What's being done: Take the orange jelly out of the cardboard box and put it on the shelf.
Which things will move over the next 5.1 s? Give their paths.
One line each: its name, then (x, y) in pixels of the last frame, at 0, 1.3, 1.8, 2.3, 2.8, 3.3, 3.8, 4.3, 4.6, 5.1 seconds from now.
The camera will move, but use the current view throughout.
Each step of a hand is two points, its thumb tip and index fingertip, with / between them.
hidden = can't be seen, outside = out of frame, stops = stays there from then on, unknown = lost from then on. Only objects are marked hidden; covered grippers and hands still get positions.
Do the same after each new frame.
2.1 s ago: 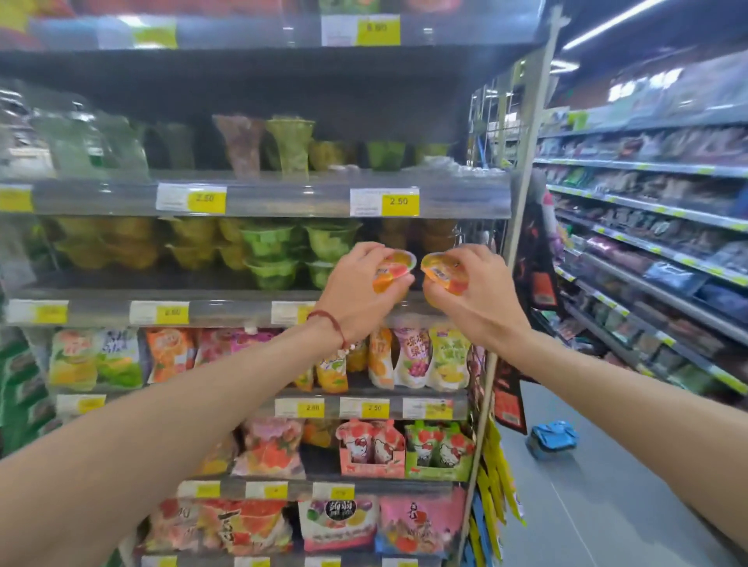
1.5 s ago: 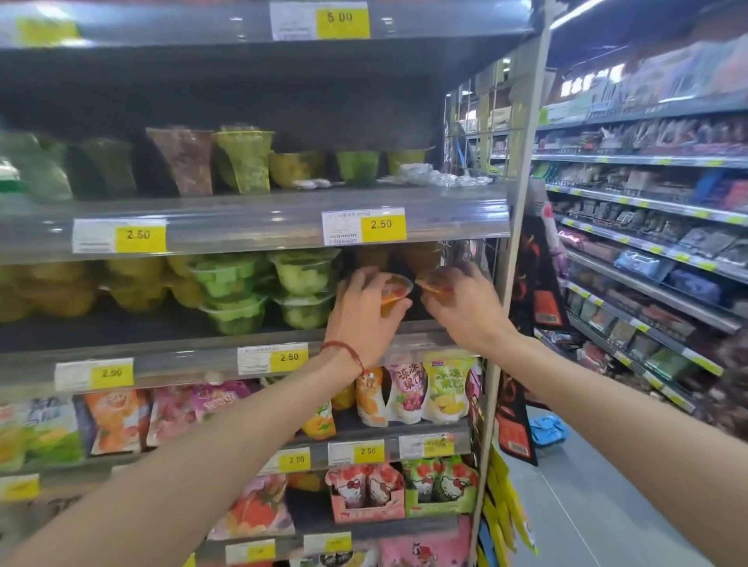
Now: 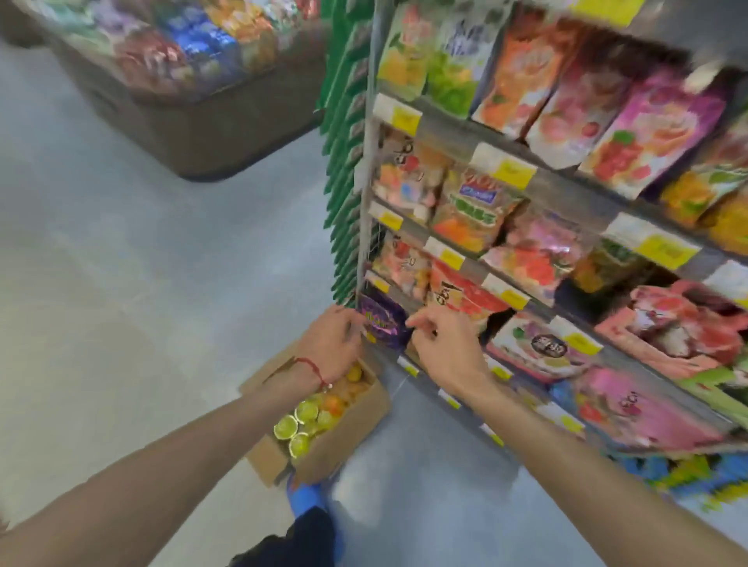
orange jelly cup: hidden (323, 394) (332, 401) (334, 405) (329, 405) (308, 411) (300, 416) (308, 406) (308, 403) (308, 390)
left hand: (357, 329)/(365, 326) (323, 403)/(317, 402) (337, 396)/(319, 408) (341, 405)/(323, 408) (340, 407)/(317, 405) (320, 410)/(295, 410) (313, 416)/(288, 415) (320, 408)/(295, 405) (321, 405)/(296, 401) (322, 394)/(296, 387)
right hand: (420, 332)/(406, 324) (353, 384)/(350, 385) (345, 383)/(351, 378) (342, 383)/(345, 377) (340, 382)/(336, 376) (353, 389)/(344, 384) (342, 387)/(351, 370) stops

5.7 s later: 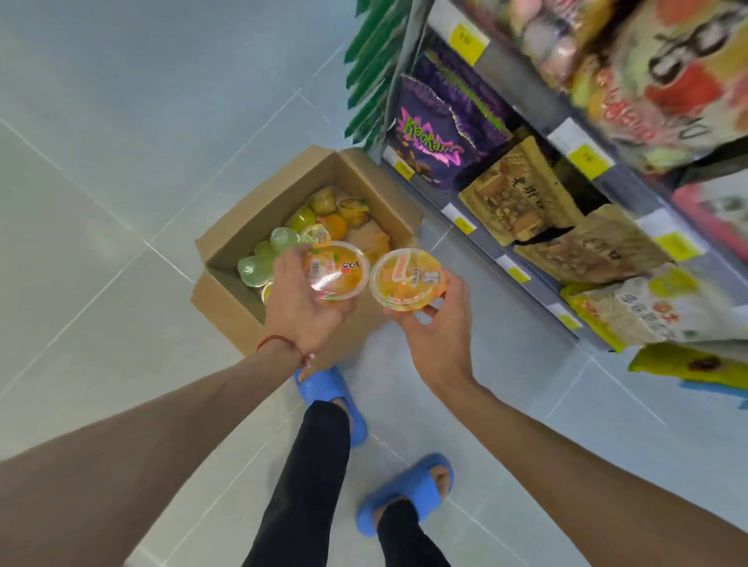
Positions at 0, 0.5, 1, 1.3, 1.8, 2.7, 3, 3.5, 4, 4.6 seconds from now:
orange jelly cup: (335, 271) (568, 457) hidden hidden hidden hidden hidden hidden hidden hidden
yellow-orange peach jelly cup: (408, 279) (709, 509) hidden hidden hidden hidden hidden hidden hidden hidden
left hand: (363, 296)/(317, 249) (621, 535)/(558, 417) unknown
right hand: (384, 309)/(422, 271) (648, 543)/(734, 493) unknown

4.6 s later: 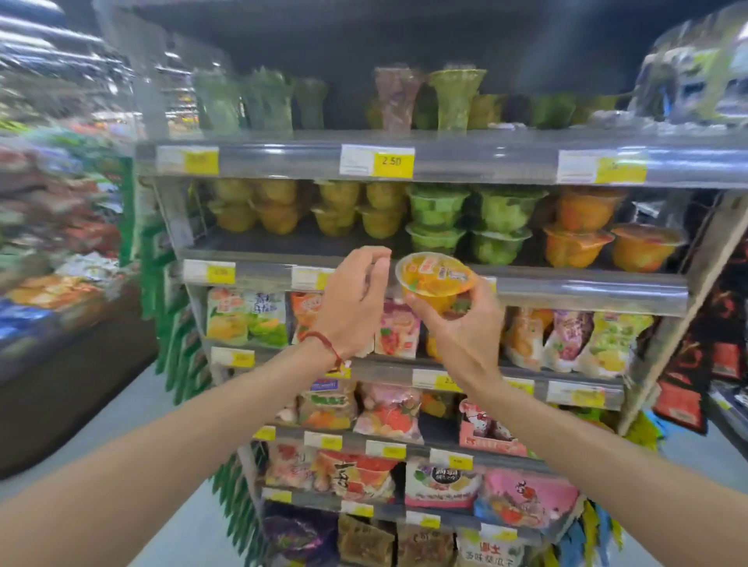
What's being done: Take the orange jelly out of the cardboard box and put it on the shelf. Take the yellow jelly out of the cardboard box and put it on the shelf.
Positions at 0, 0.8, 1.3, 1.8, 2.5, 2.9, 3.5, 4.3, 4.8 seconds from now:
yellow-orange peach jelly cup: (435, 279) (362, 234) (362, 237) (364, 237) (301, 235) (261, 232) (261, 232) hidden hidden
left hand: (381, 260)/(389, 254) (300, 263)/(298, 246) (306, 278)/(293, 246) (290, 269)/(278, 244) (255, 266)/(238, 242) (209, 285)/(193, 263) (165, 460)/(150, 441) outside outside
right hand: (410, 293)/(441, 274) (330, 230)/(369, 229) (338, 269)/(382, 241) (344, 241)/(374, 239) (288, 243)/(314, 238) (249, 253)/(268, 232) (179, 462)/(170, 453) outside outside

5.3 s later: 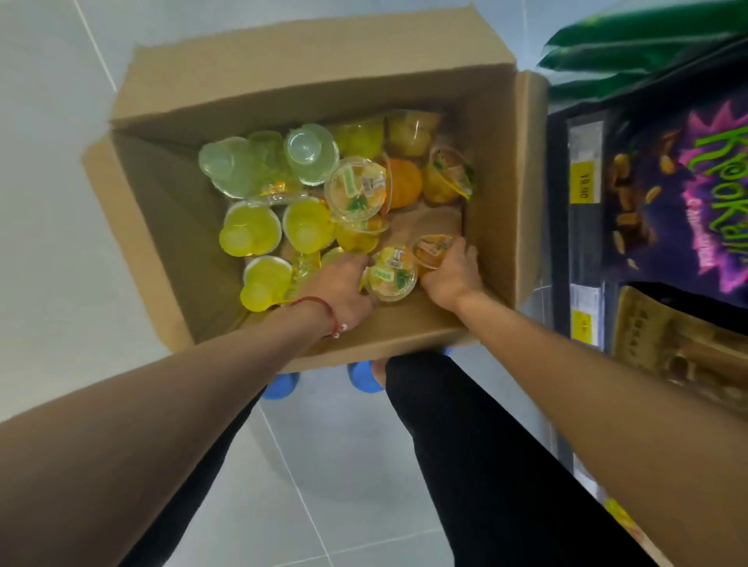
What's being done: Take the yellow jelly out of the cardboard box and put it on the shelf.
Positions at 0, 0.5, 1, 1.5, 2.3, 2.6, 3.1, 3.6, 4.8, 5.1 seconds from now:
yellow pineapple jelly cup: (392, 274) (406, 269) (413, 271) (408, 283) hidden hidden hidden hidden hidden hidden
left hand: (379, 295)/(373, 258) (408, 292)/(401, 243) (407, 292)/(398, 242) (394, 305)/(391, 252) unknown
right hand: (422, 275)/(454, 241) (418, 276)/(447, 230) (440, 285)/(448, 231) (439, 293)/(455, 234) unknown

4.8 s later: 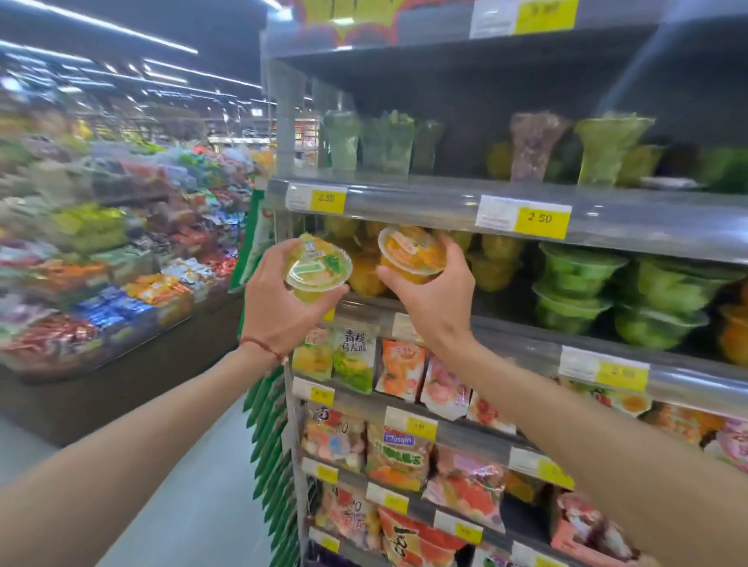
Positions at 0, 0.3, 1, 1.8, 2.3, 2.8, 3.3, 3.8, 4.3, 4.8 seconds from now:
yellow pineapple jelly cup: (317, 268) (302, 258) (322, 280) (445, 278) (437, 276) (437, 276) hidden hidden hidden hidden
yellow-orange peach jelly cup: (411, 253) (386, 237) (376, 239) (376, 239) (376, 239) (376, 239) hidden hidden hidden hidden
left hand: (345, 286)/(306, 244) (330, 268)/(292, 235) (350, 289)/(316, 256) (472, 282)/(432, 260) (442, 301)/(408, 262) (369, 435)/(365, 412) outside outside outside outside
right hand: (377, 269)/(429, 229) (356, 247)/(396, 221) (369, 253)/(402, 230) (497, 304)/(489, 277) (475, 328)/(459, 309) (407, 442)/(391, 434) outside outside outside outside

